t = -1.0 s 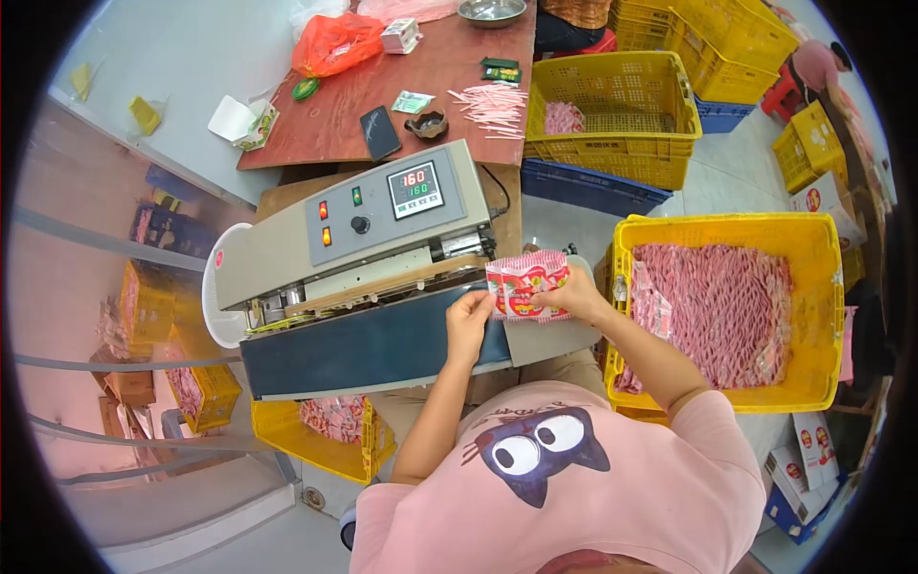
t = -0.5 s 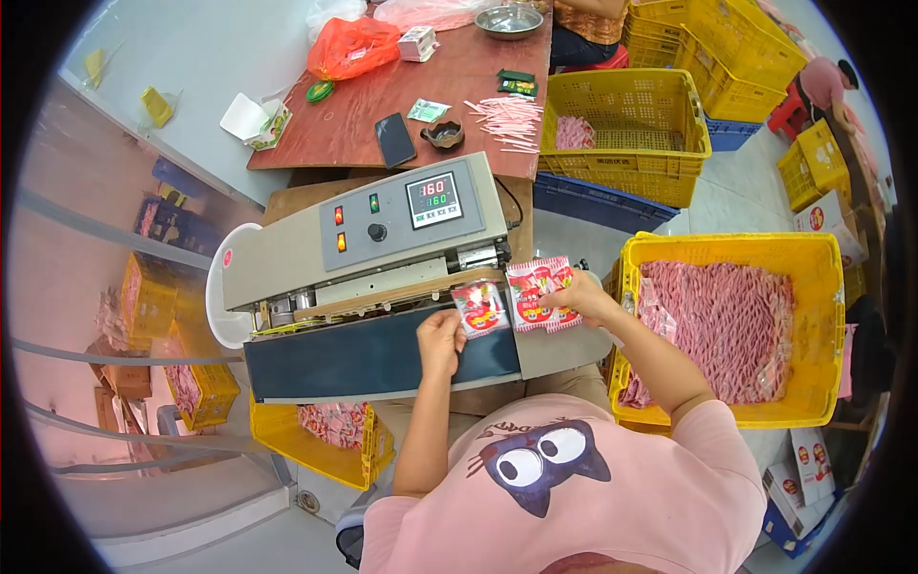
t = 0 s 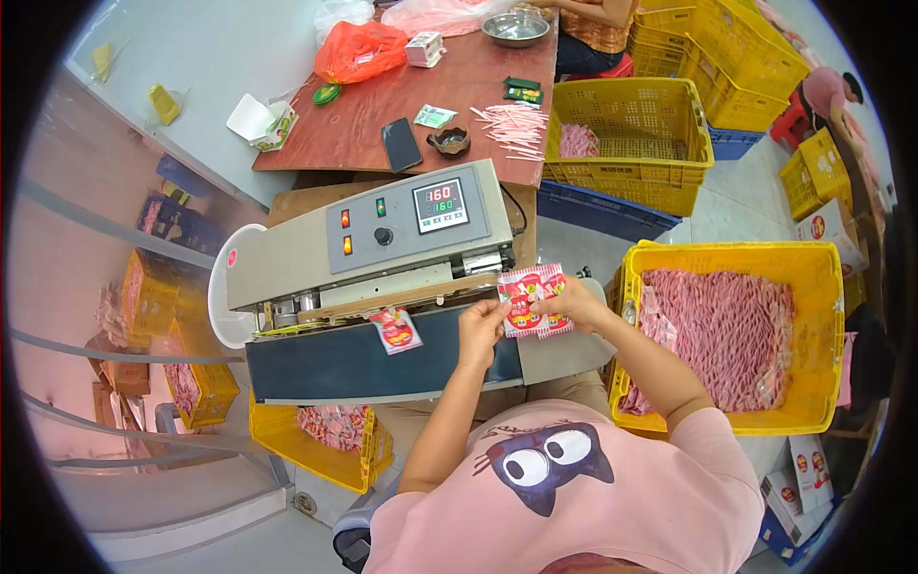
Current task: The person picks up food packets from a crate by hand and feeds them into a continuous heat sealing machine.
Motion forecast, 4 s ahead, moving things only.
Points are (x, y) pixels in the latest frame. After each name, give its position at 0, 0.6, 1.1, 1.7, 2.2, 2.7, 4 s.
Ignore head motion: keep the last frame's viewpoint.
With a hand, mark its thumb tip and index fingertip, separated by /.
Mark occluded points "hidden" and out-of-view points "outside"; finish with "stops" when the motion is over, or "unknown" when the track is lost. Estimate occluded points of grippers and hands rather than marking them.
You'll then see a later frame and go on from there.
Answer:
red and white food packet: (516, 304) (280, 360) (280, 360) (280, 360) (280, 360) hidden hidden
red and white food packet: hidden (519, 309) (472, 316) (368, 335) (368, 335) (368, 335) hidden
red and white food packet: hidden hidden (525, 307) (514, 310) (439, 317) (439, 317) hidden
red and white food packet: hidden hidden hidden hidden (522, 309) (470, 317) (283, 350)
red and white food packet: hidden hidden hidden hidden hidden (519, 307) (377, 333)
left hand: (508, 302)/(507, 306) (489, 317)/(488, 320) (449, 319)/(450, 320) (499, 311)/(503, 313) (435, 323)/(433, 324) (450, 319)/(451, 319) (507, 304)/(509, 304)

